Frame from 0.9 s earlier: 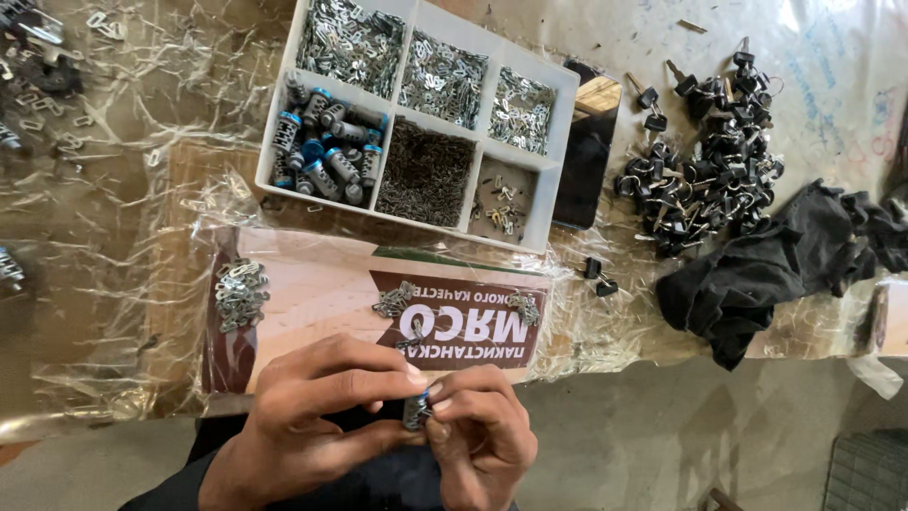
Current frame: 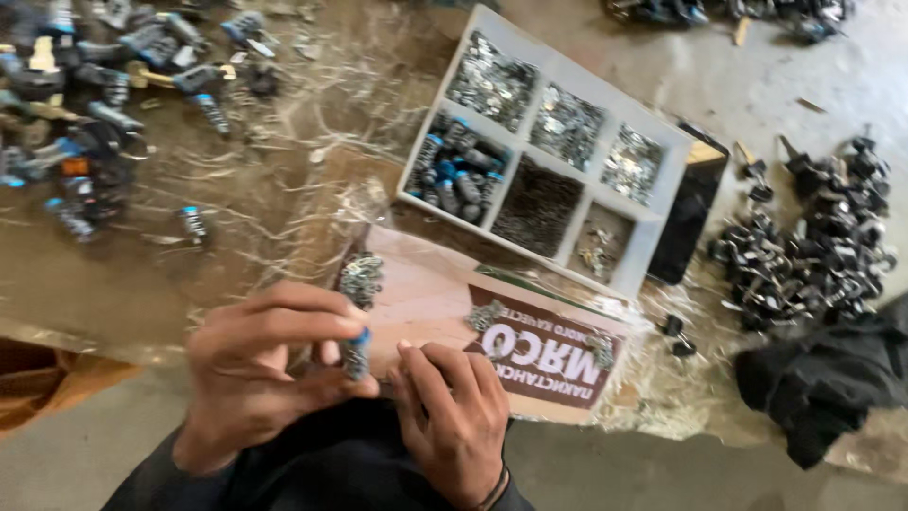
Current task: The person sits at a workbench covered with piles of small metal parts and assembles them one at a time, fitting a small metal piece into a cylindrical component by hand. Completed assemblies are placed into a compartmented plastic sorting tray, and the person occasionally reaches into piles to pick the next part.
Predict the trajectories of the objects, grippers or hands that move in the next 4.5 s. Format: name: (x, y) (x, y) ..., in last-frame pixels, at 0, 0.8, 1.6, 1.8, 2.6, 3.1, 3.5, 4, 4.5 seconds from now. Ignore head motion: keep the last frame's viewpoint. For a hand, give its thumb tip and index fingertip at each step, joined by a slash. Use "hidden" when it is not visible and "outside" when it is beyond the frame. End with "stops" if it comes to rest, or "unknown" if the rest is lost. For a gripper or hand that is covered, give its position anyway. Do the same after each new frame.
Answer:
blue-capped metal lock cylinder: (356, 353) (353, 349) (456, 421) (476, 426) (473, 419) (485, 430) (446, 395) (455, 406) (480, 423)
left hand: (365, 383)/(350, 323) (361, 378)/(345, 323) (442, 438)/(457, 393) (464, 447)/(481, 402) (463, 434)/(479, 392) (479, 436)/(497, 406) (443, 416)/(444, 372) (451, 419)/(457, 378) (462, 442)/(483, 397)
right hand: (400, 378)/(410, 347) (368, 376)/(378, 312) (472, 449)/(476, 437) (486, 423)/(503, 413) (482, 424)/(495, 416) (489, 432)/(508, 413) (453, 386)/(491, 351) (442, 432)/(453, 421) (497, 428)/(515, 426)

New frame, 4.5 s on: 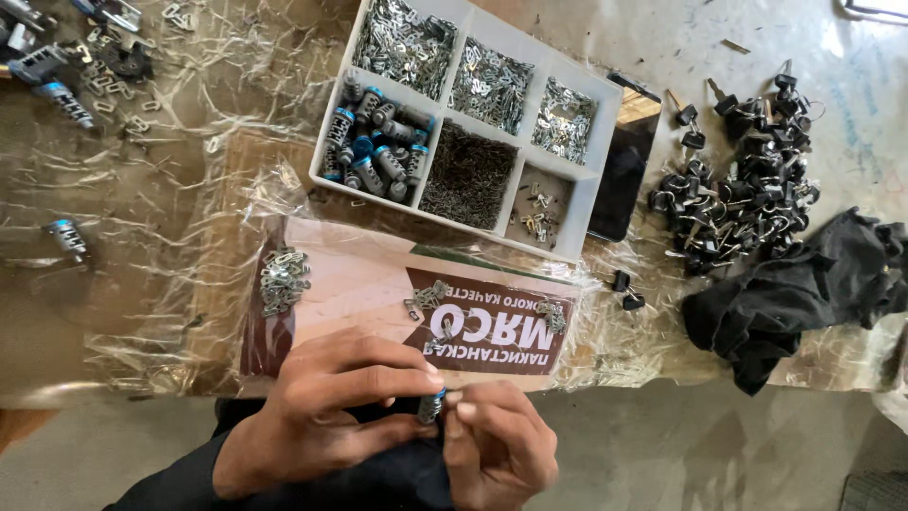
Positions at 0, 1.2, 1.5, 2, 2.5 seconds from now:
blue-capped metal lock cylinder: (431, 406) (418, 397) (420, 393) (426, 400) (414, 398)
left hand: (416, 428)/(430, 380) (414, 418)/(417, 371) (421, 420)/(418, 364) (414, 417)/(424, 370) (404, 419)/(409, 374)
right hand: (452, 407)/(468, 403) (427, 440)/(431, 426) (456, 406)/(473, 405) (431, 406)/(447, 403) (427, 418)/(440, 404)

